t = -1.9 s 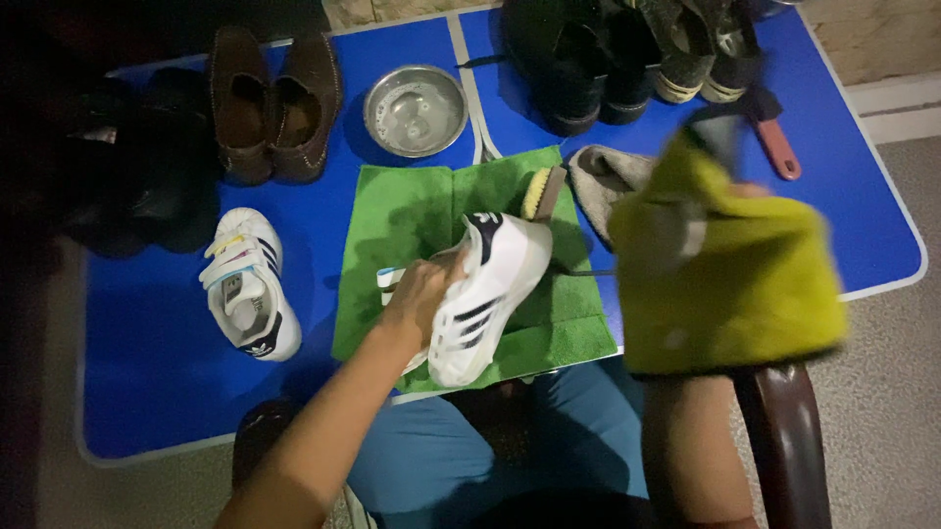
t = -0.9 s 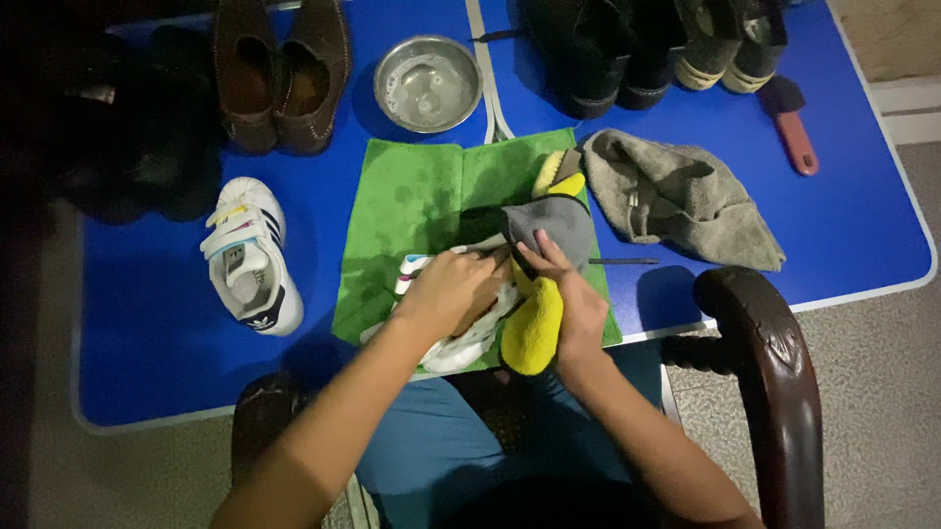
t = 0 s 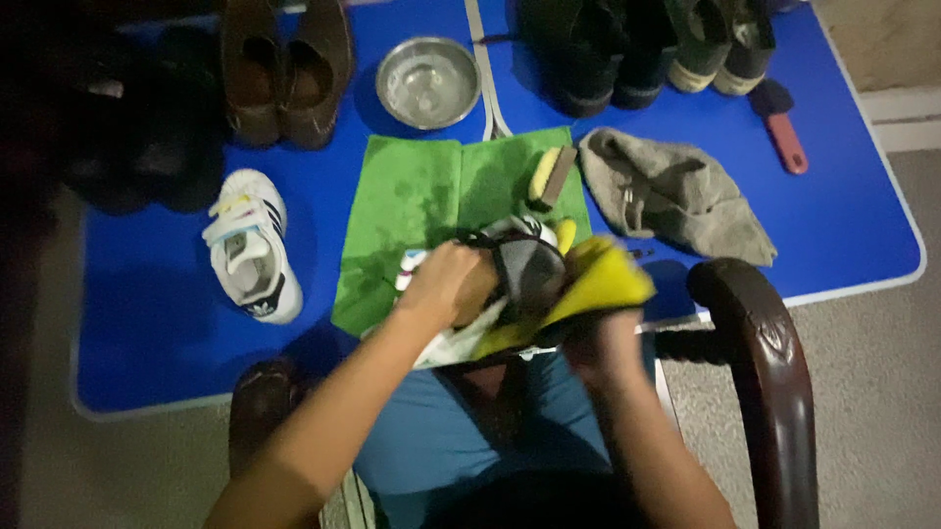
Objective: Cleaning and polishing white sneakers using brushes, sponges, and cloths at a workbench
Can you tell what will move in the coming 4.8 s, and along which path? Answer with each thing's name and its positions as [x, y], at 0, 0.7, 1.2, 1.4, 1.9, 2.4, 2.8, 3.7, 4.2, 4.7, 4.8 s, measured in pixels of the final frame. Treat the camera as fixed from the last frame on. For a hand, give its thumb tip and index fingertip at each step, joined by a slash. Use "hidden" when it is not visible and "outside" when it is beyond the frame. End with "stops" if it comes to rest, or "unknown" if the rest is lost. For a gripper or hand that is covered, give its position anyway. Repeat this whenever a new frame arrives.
white sneaker with black stripes: [470, 316] [467, 314] [464, 304] [470, 308] [478, 310] [475, 311] [480, 292] [456, 258] [468, 248] [442, 252] [440, 244]
yellow and grey microfiber cloth: [573, 287] [552, 255] [517, 280] [518, 262] [543, 251] [521, 243] [542, 218] [532, 224] [629, 167] [502, 223] [498, 230]
left hand: [481, 279]/[476, 286] [492, 277]/[512, 240] [484, 290]/[509, 255] [483, 289]/[489, 283] [485, 278]/[511, 237] [479, 285]/[488, 279] [473, 270]/[500, 224] [464, 243]/[458, 185] [464, 237]/[454, 173] [451, 239]/[435, 178] [451, 238]/[433, 178]
right hand: [586, 261]/[566, 256] [550, 269]/[567, 233] [524, 292]/[524, 218] [532, 282]/[520, 210] [561, 249]/[558, 203] [529, 250]/[516, 215] [538, 233]/[533, 204] [507, 292]/[471, 236] [659, 145]/[668, 104] [501, 294]/[455, 242] [520, 293]/[460, 259]

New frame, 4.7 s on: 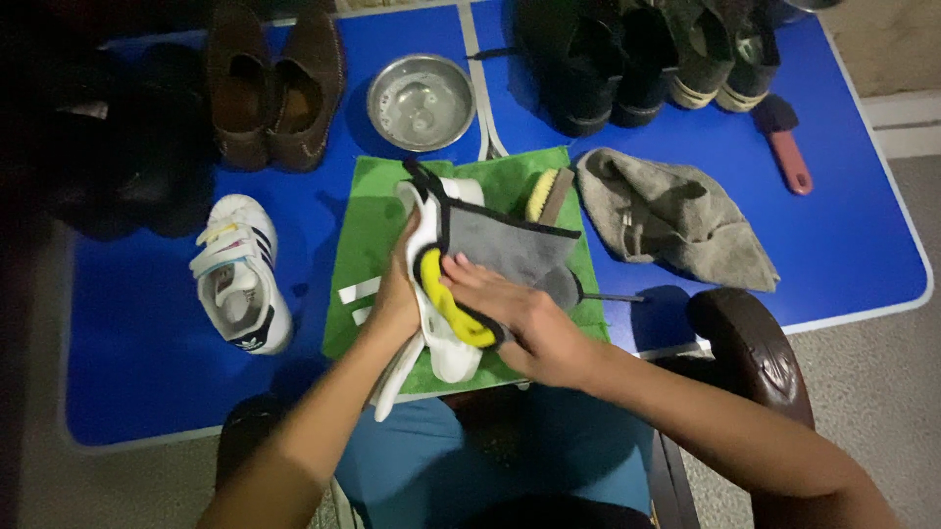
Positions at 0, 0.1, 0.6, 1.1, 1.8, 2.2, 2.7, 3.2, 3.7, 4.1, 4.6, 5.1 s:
white sneaker with black stripes: [435, 279] [434, 271] [436, 282] [449, 279] [436, 273] [448, 273] [437, 266] [444, 261] [442, 285] [443, 272] [440, 259] [444, 272]
yellow and grey microfiber cloth: [493, 264] [489, 274] [495, 264] [573, 241] [505, 285] [509, 255] [498, 321] [561, 230] [525, 272] [568, 218] [496, 283] [543, 239]
left hand: [445, 266]/[428, 204] [445, 264]/[426, 203] [443, 274]/[422, 216] [458, 261]/[430, 197] [447, 249]/[428, 199] [454, 250]/[421, 206] [443, 239]/[416, 196] [444, 237]/[430, 201] [442, 232]/[442, 236] [442, 236]/[449, 228] [440, 233]/[445, 213] [440, 241]/[451, 219]
right hand: [492, 338]/[444, 286] [511, 338]/[449, 305] [482, 322]/[442, 275] [589, 249]/[591, 194] [525, 291]/[502, 282] [537, 296]/[491, 230] [515, 351]/[463, 323] [570, 247]/[570, 194] [555, 260]/[544, 229] [594, 234]/[601, 202] [509, 330]/[465, 276] [577, 269]/[576, 238]

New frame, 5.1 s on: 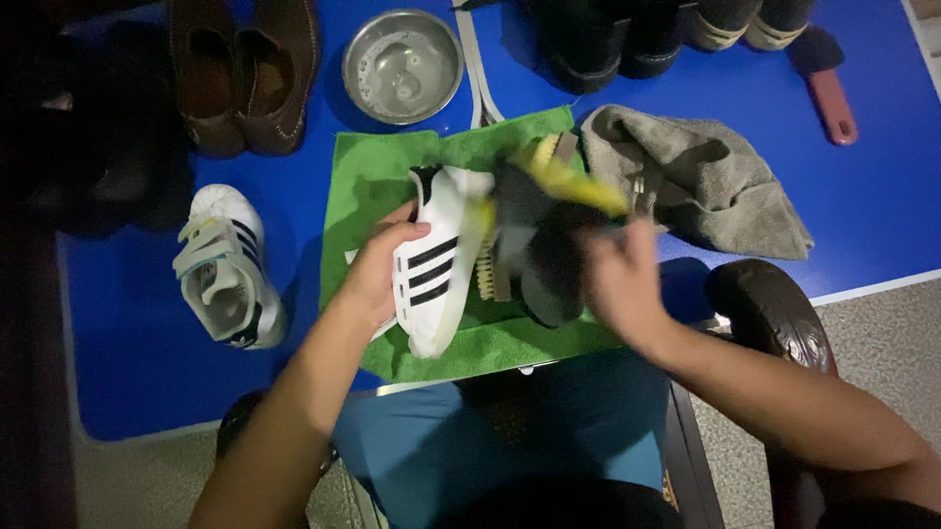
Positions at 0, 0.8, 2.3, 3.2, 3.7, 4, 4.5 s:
white sneaker with black stripes: [438, 262] [451, 249] [455, 247] [446, 260] [445, 262] [450, 261] [448, 244]
yellow and grey microfiber cloth: [544, 220] [485, 319] [492, 321] [500, 317] [524, 326] [544, 281] [491, 317]
left hand: [430, 229]/[444, 202] [408, 211]/[438, 206] [453, 220]/[438, 186] [457, 208]/[460, 241] [432, 208]/[448, 235] [437, 208]/[441, 213] [434, 205]/[439, 230]
right hand: [582, 252]/[580, 219] [497, 365]/[432, 337] [450, 393]/[443, 389] [457, 371]/[460, 369] [503, 405]/[488, 382] [556, 279]/[546, 244] [495, 376]/[445, 351]

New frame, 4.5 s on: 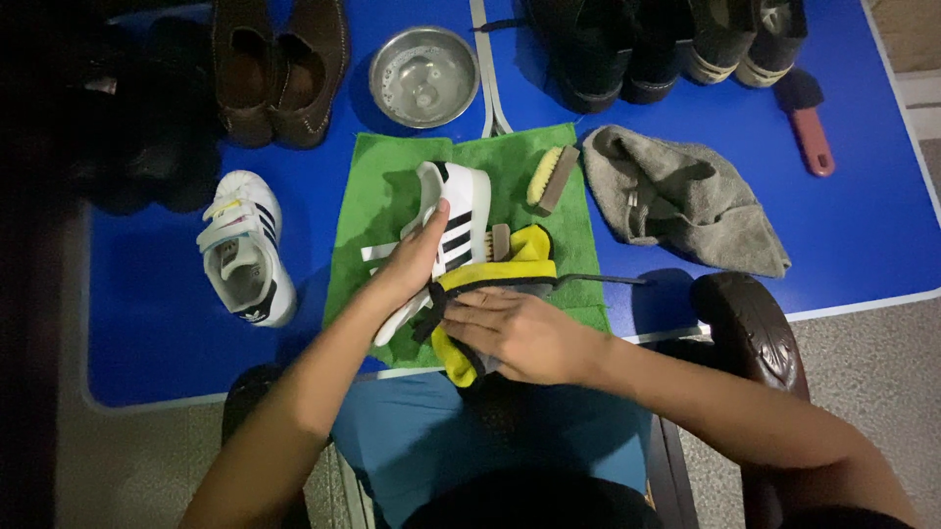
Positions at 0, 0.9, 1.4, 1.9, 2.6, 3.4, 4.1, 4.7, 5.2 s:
white sneaker with black stripes: [456, 235] [458, 237] [458, 238] [456, 246] [442, 236] [441, 242] [451, 238] [459, 256] [461, 247]
yellow and grey microfiber cloth: [493, 301] [484, 307] [483, 311] [502, 314] [489, 282] [504, 282] [495, 273] [508, 261] [495, 287]
left hand: [448, 196]/[447, 223] [456, 198]/[452, 228] [452, 201]/[450, 227] [446, 196]/[447, 218] [447, 201]/[459, 229] [464, 208]/[468, 242] [455, 205]/[456, 227] [463, 199]/[461, 213] [447, 199]/[444, 200]
right hand: [492, 356]/[448, 328] [481, 381]/[453, 353] [482, 377]/[453, 356] [500, 365]/[481, 345] [471, 317]/[453, 304] [478, 315]/[476, 316] [510, 288]/[479, 249] [527, 261]/[498, 228] [515, 294]/[477, 273]

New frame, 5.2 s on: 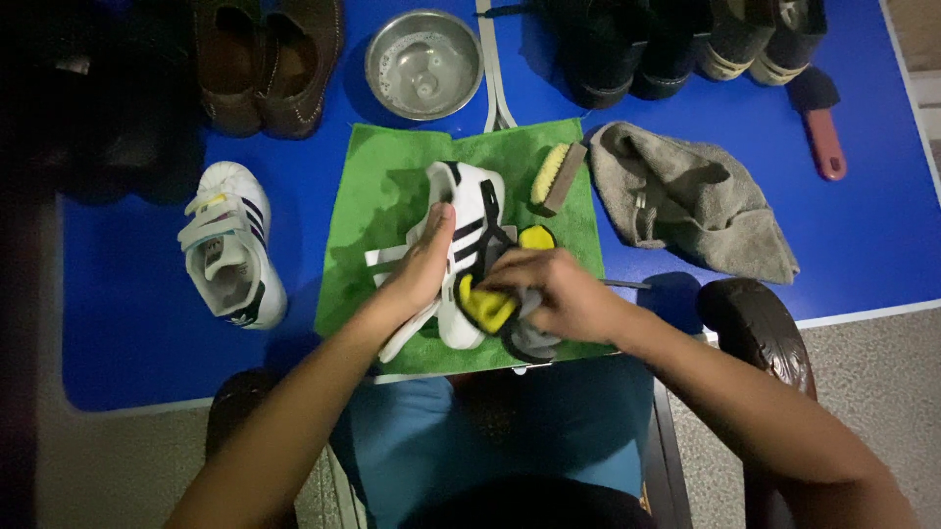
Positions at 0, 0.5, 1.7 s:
yellow and grey microfiber cloth: [500, 297] [517, 241] [498, 238]
left hand: [448, 199]/[444, 199] [456, 193]/[452, 192] [472, 242]/[477, 206]
right hand: [521, 304]/[481, 281] [533, 257]/[510, 194] [507, 260]/[486, 227]

